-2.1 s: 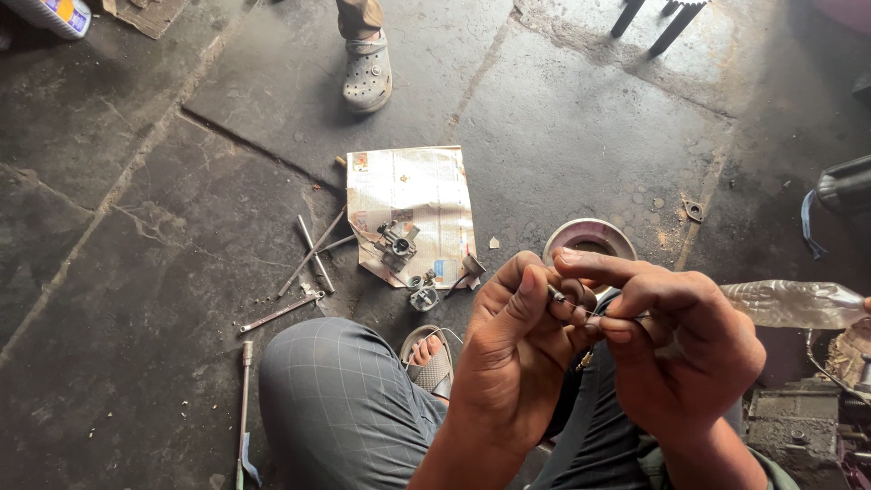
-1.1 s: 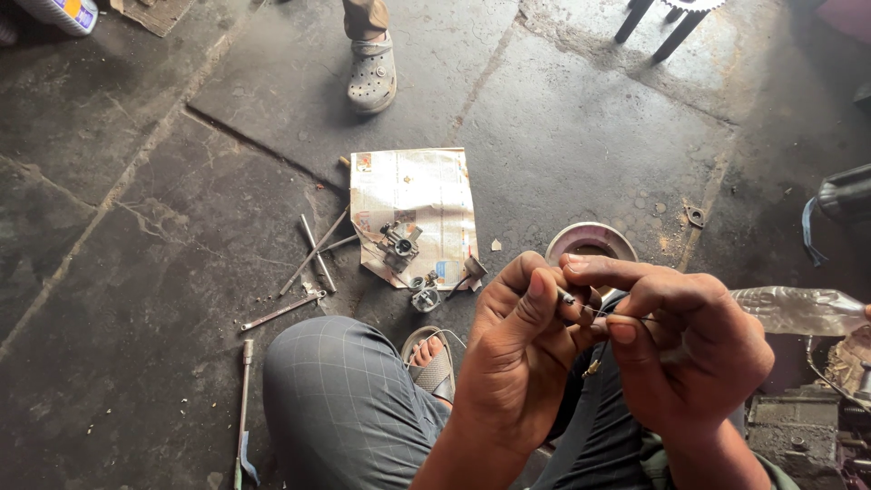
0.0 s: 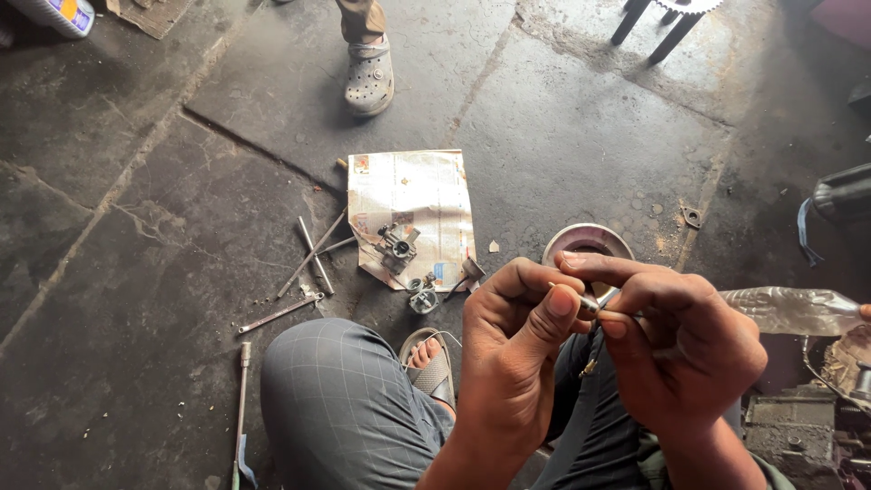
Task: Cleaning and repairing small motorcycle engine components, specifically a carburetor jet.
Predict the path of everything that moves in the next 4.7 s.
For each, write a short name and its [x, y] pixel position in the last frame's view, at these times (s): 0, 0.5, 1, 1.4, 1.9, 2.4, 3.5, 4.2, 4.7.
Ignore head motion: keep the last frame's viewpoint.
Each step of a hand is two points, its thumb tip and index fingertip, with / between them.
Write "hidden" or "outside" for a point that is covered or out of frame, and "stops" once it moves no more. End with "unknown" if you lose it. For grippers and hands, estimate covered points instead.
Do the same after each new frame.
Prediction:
small brass carburetor jet: [580, 302] [573, 297] [567, 293] [570, 296] [579, 301] [587, 306] [585, 309] [560, 312] [560, 314]
thin wire cable with brass end: [615, 317] [606, 315] [597, 306] [600, 306] [623, 318] [625, 321] [629, 323] [630, 326] [623, 327]
left hand: [560, 293]/[572, 294] [550, 289]/[563, 288] [548, 287]/[561, 284] [550, 289]/[555, 288] [564, 292]/[564, 291] [577, 303]/[581, 284] [582, 310]/[584, 301] [582, 319]/[577, 307] [583, 320]/[578, 308]
right hand: [610, 306]/[619, 287] [586, 300]/[608, 285] [596, 291]/[614, 275] [592, 291]/[616, 280] [595, 292]/[625, 281] [596, 292]/[620, 282] [596, 295]/[621, 283] [594, 299]/[621, 291] [590, 312]/[615, 299]

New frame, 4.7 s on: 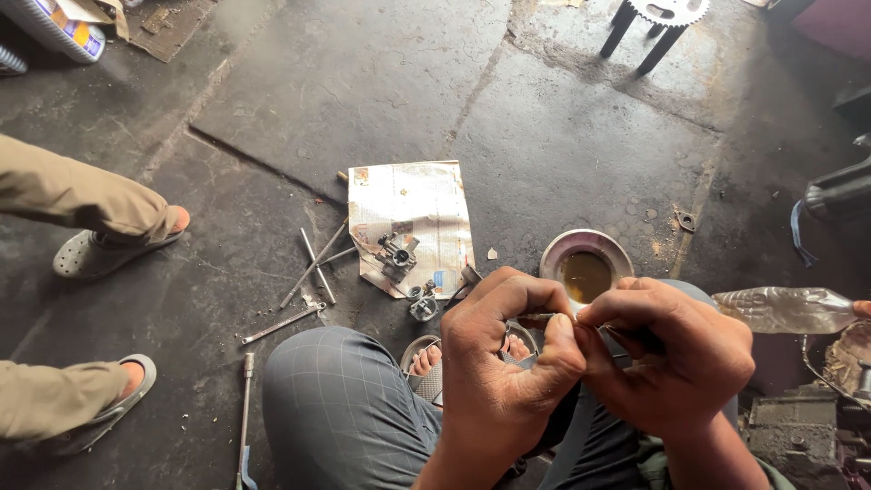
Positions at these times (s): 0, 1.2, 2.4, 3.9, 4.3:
thin wire cable with brass end: [610, 329] [610, 325] [620, 315] [620, 317] [615, 323]
left hand: [569, 323]/[564, 311] [565, 306]/[557, 291] [559, 305]/[552, 292] [565, 306]/[551, 301] [563, 301]/[550, 299]
right hand: [578, 316]/[600, 303] [587, 305]/[599, 282] [589, 305]/[605, 292] [588, 305]/[602, 290] [583, 310]/[597, 295]

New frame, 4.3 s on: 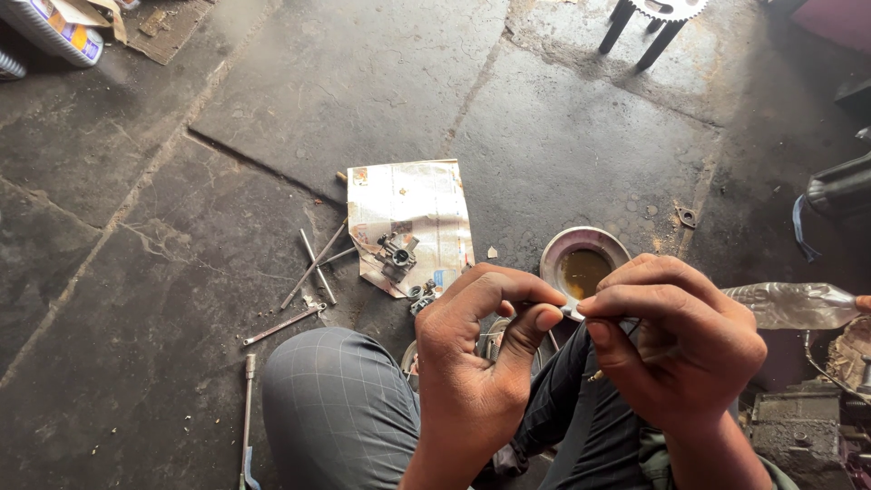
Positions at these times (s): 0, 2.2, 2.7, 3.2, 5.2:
thin wire cable with brass end: [618, 321] hidden hidden hidden [588, 303]

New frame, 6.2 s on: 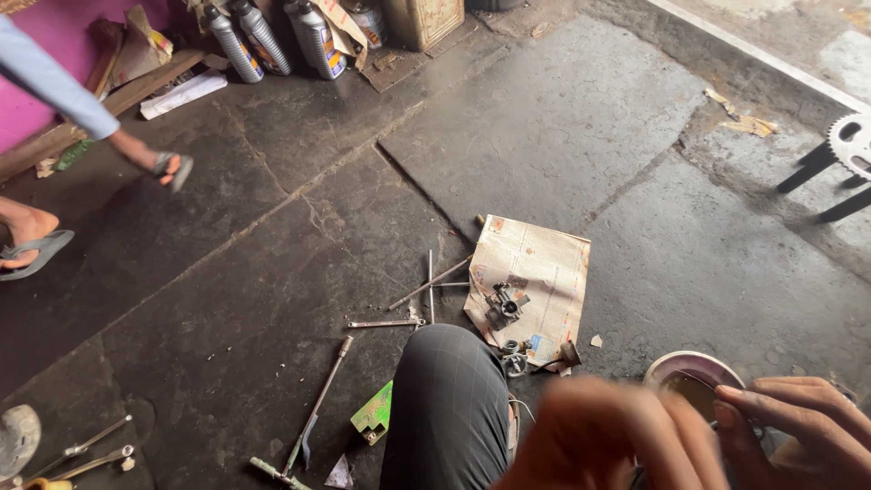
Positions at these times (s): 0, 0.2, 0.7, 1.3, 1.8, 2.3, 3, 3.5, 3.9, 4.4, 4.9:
small brass carburetor jet: hidden [619, 355] [583, 324] [667, 455] [707, 464] [764, 476] [867, 477] [753, 420] [865, 469] [735, 314] [695, 277]
thin wire cable with brass end: [716, 392] [710, 386] [712, 387] [714, 399] [719, 400] [694, 361] hidden hidden hidden hidden hidden
left hand: outside/[674, 486] [623, 356]/[607, 339] [590, 319]/[599, 309] [688, 425]/[666, 465] outside outside [812, 366]/[772, 345] [642, 243]/[616, 234] [841, 391]/[777, 381] [769, 350]/[773, 345] [714, 292]/[690, 298]
right hand: [716, 398]/[735, 384] [713, 393]/[731, 382] [714, 401]/[728, 384] [716, 412]/[730, 398] [726, 407]/[741, 394] [677, 344]/[683, 333] [686, 363]/[671, 328] [691, 357]/[671, 332] unknown

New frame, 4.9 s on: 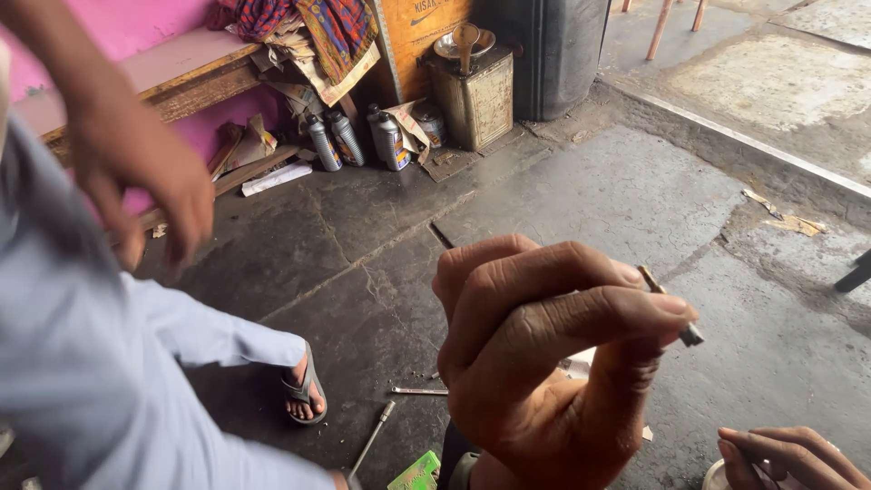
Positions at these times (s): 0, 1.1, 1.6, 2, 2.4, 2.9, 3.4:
small brass carburetor jet: [670, 305] [655, 285] [646, 276] [639, 276] [662, 253] [701, 381] [703, 397]
thin wire cable with brass end: hidden hidden hidden hidden [813, 424] [781, 475] hidden
left hand: [680, 312]/[670, 320] [667, 296]/[646, 305] [663, 286]/[640, 297] [652, 277]/[622, 285] [661, 275]/[661, 254] [720, 399]/[722, 369] [719, 406]/[712, 384]
right hand: [725, 438]/[731, 432] [718, 438]/[725, 433] [722, 439]/[729, 432] [722, 441]/[731, 434] [772, 402]/[793, 396] [774, 396]/[801, 387] [738, 404]/[762, 390]

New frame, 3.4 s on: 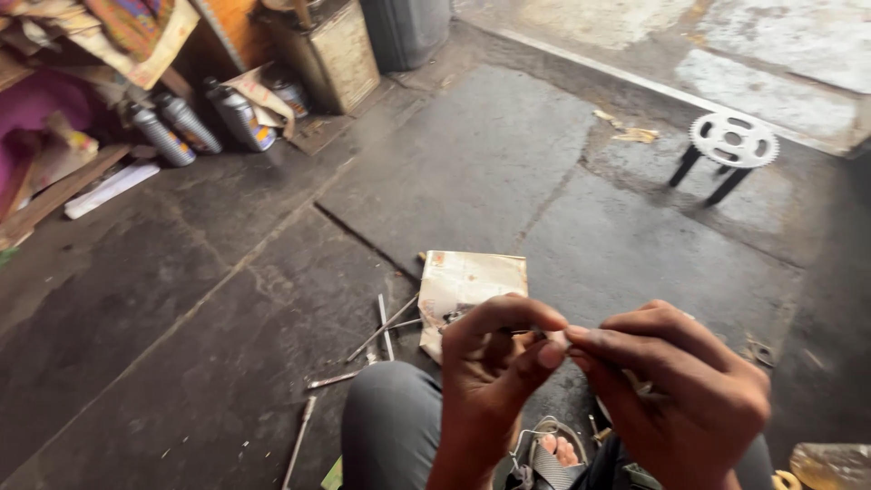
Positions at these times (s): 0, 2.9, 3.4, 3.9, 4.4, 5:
small brass carburetor jet: [547, 336] hidden [468, 346] [481, 358] [489, 360] [492, 364]
thin wire cable with brass end: hidden [603, 352] [545, 379] [546, 381] [555, 383] [561, 385]
left hand: [559, 342]/[554, 321] [371, 328]/[376, 321] [447, 341]/[464, 334] [468, 352]/[473, 341] [479, 352]/[478, 343] [482, 357]/[480, 353]
right hand: [577, 334]/[592, 318] [628, 311]/[634, 299] [523, 359]/[533, 346] [533, 362]/[555, 360] [550, 367]/[565, 361] [555, 372]/[568, 363]

